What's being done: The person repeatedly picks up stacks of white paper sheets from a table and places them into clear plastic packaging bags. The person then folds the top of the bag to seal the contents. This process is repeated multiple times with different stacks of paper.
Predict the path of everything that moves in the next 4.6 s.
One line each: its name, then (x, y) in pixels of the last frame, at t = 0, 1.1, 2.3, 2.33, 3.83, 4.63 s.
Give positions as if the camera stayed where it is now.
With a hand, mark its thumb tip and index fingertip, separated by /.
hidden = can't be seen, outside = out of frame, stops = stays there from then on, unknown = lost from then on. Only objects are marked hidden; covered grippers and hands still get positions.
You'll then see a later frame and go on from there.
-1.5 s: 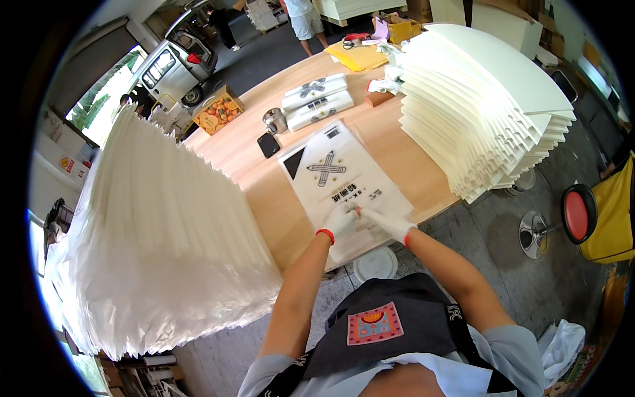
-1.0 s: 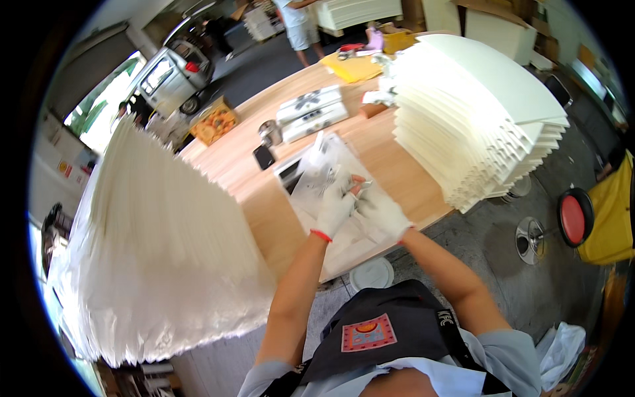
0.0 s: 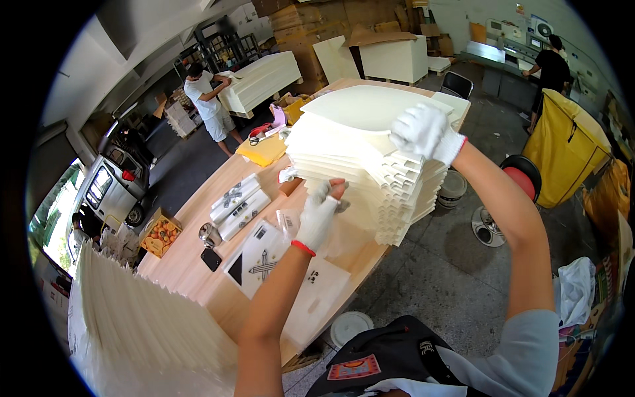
clear printed plastic bag: (322, 230) (286, 275) (295, 295) (303, 296) (244, 291) (87, 317)
stack of white paper sheets: (367, 107) (324, 237) (316, 305) (318, 304) (243, 291) (87, 306)
left hand: (341, 188)/(343, 182) (244, 237)/(252, 217) (323, 328)/(318, 324) (313, 333)/(308, 330) (257, 336)/(252, 336) outside
right hand: (396, 144)/(403, 137) (379, 257)/(381, 247) (346, 280)/(351, 272) (348, 280)/(352, 273) (314, 299)/(304, 304) (140, 291)/(160, 306)

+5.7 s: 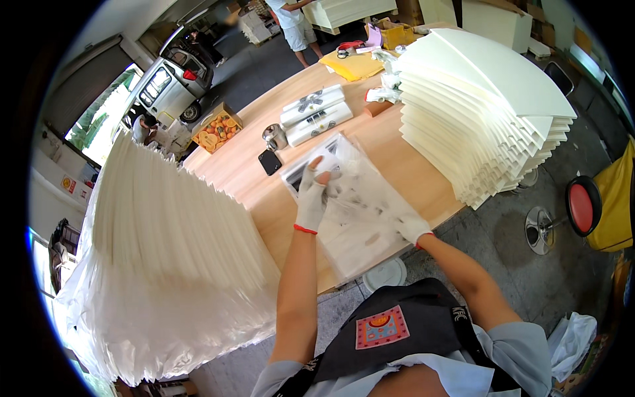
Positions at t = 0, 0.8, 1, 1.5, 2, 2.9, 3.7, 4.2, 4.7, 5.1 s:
clear printed plastic bag: (352, 197) (367, 197) (390, 201) (377, 218) (367, 208) (355, 219) (363, 245) (362, 234) (158, 223) (103, 231)
stack of white paper sheets: (506, 69) (512, 71) (513, 62) (470, 138) (429, 156) (361, 221) (364, 245) (360, 228) (122, 213) (94, 224)
left hand: (334, 176)/(335, 165) (406, 166)/(411, 158) (433, 139)/(437, 131) (399, 141)/(399, 131) (341, 148)/(347, 131) (392, 246)/(395, 235) (354, 309)/(347, 310) (346, 292)/(349, 296) unknown
right hand: (389, 219)/(393, 221) (503, 117)/(513, 104) (517, 105)/(523, 102) (517, 159)/(514, 126) (468, 206)/(471, 198) (395, 266)/(393, 252) (428, 285)/(437, 285) (424, 244)/(425, 249) (270, 189)/(244, 154) (91, 192)/(123, 194)

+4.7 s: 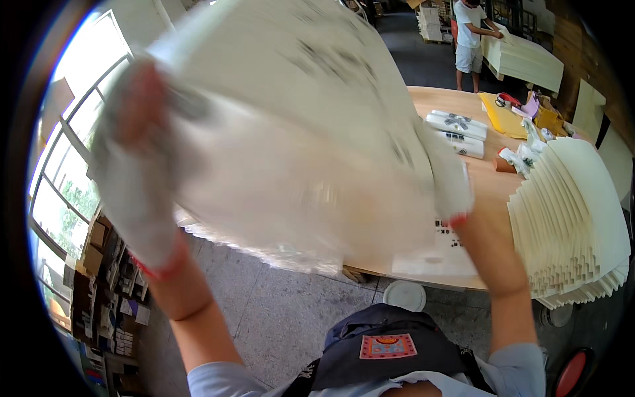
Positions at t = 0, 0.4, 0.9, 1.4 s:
clear printed plastic bag: (298, 119) (216, 92) hidden hidden
stack of white paper sheets: (308, 84) (226, 78) hidden hidden
clear printed plastic bag: (442, 243) (442, 243) (433, 214) (436, 218)
left hand: (153, 83)/(165, 70) (133, 157)/(137, 155) (406, 272)/(405, 265) (429, 245)/(425, 247)
right hand: (407, 164)/(409, 125) (266, 49)/(289, 75) (461, 251)/(451, 259) (437, 260)/(428, 269)

